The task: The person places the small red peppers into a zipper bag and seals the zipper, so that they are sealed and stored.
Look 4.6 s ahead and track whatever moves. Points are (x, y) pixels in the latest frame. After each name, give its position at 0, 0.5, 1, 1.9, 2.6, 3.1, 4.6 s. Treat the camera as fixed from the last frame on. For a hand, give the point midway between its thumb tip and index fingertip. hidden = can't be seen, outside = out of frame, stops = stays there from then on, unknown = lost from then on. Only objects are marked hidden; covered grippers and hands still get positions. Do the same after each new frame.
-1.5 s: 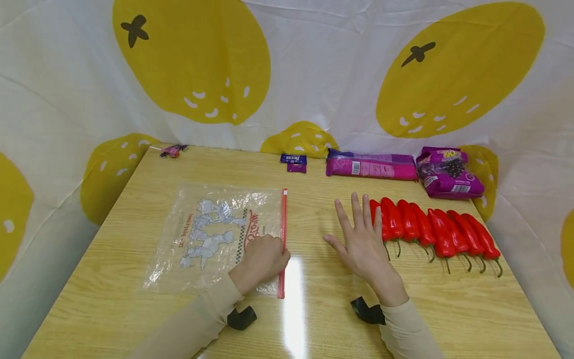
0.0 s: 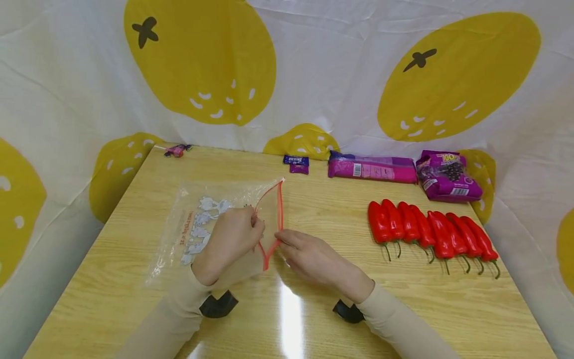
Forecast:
small red pepper: (378, 222) (378, 222) (378, 222) (373, 221) (289, 235) (229, 229) (216, 220)
left hand: (251, 228) (238, 217) (243, 220) (248, 222) (260, 230) (268, 234) (259, 229)
right hand: (281, 255) (286, 261) (289, 264) (384, 237) (308, 245) (269, 244) (402, 223)

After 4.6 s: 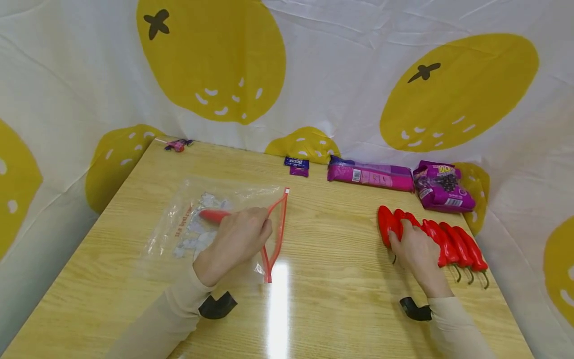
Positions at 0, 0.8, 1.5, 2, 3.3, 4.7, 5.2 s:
small red pepper: (387, 226) (353, 221) (219, 238) (212, 235) (205, 236) stops
small red pepper: (401, 217) (401, 217) (401, 217) (401, 217) (370, 217) (248, 258) (248, 258)
right hand: (398, 229) (367, 237) (263, 247) (263, 239) (376, 226) (328, 222) (419, 238)

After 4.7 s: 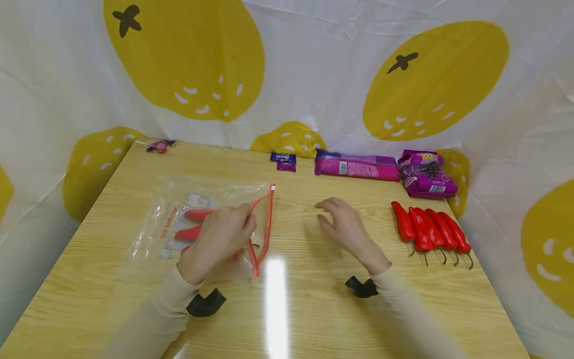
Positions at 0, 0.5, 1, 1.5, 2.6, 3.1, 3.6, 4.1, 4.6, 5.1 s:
small red pepper: (404, 221) (400, 215) (366, 205) (271, 227) (188, 224) stops
small red pepper: (420, 230) (420, 230) (420, 230) (420, 230) (420, 230) (420, 230) (414, 223) (365, 217) (268, 236) (255, 236)
right hand: (316, 215) (406, 226) (371, 213) (273, 230) (242, 224) (379, 204) (417, 234) (368, 212) (268, 236) (249, 240)

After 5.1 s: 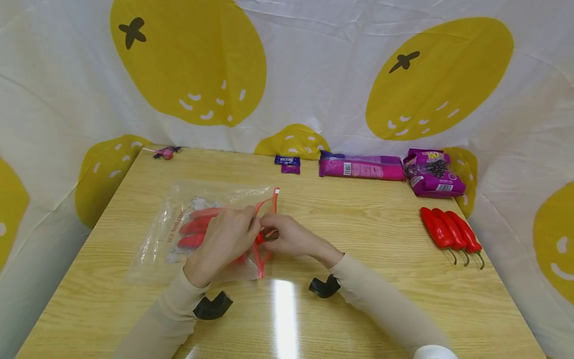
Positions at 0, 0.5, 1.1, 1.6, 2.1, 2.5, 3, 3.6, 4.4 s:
small red pepper: (437, 228) (437, 228) (437, 228) (430, 221) (404, 213) (294, 220) (236, 207) (218, 205) (219, 201)
small red pepper: (453, 229) (453, 229) (453, 229) (453, 229) (453, 229) (453, 229) (453, 229) (453, 229) (440, 216)
right hand: (255, 242) (241, 238) (389, 207) (445, 234) (411, 218) (308, 223) (257, 216) (242, 212) (445, 215)

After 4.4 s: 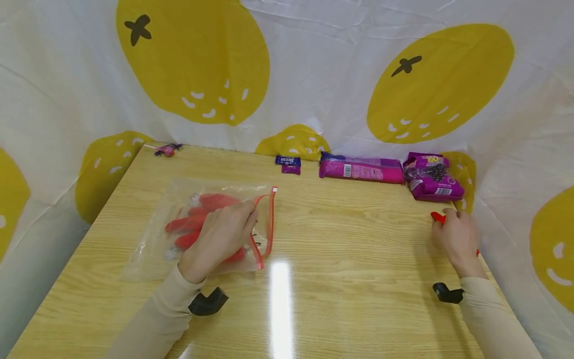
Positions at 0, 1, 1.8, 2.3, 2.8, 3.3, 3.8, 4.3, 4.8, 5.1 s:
small red pepper: (439, 218) (385, 208) (219, 209) (210, 212) hidden hidden hidden hidden hidden hidden
small red pepper: (464, 232) (464, 232) (464, 232) (464, 232) (464, 232) (456, 225) (410, 223) (307, 218) (264, 219) (195, 233)
right hand: (444, 218) (394, 214) (254, 226) (247, 225) (374, 205) (468, 238) unknown

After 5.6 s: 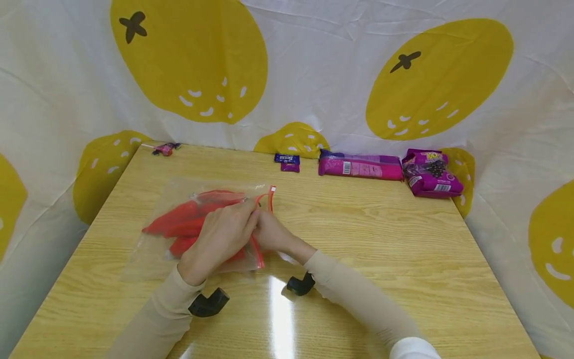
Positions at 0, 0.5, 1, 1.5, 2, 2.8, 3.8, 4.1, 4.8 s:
clear Toy Story zipper bag: (200, 227) (200, 229) (210, 233) (287, 237) (306, 209) (305, 185) (296, 228) (300, 216) (293, 244)
left hand: (251, 219) (252, 220) (251, 220) (266, 256) (239, 199) (230, 179) (260, 242) (240, 199) (229, 187)
right hand: (242, 224) (282, 184) (277, 199) (349, 195) (381, 169) (391, 183) (354, 241) (384, 196) (373, 196)

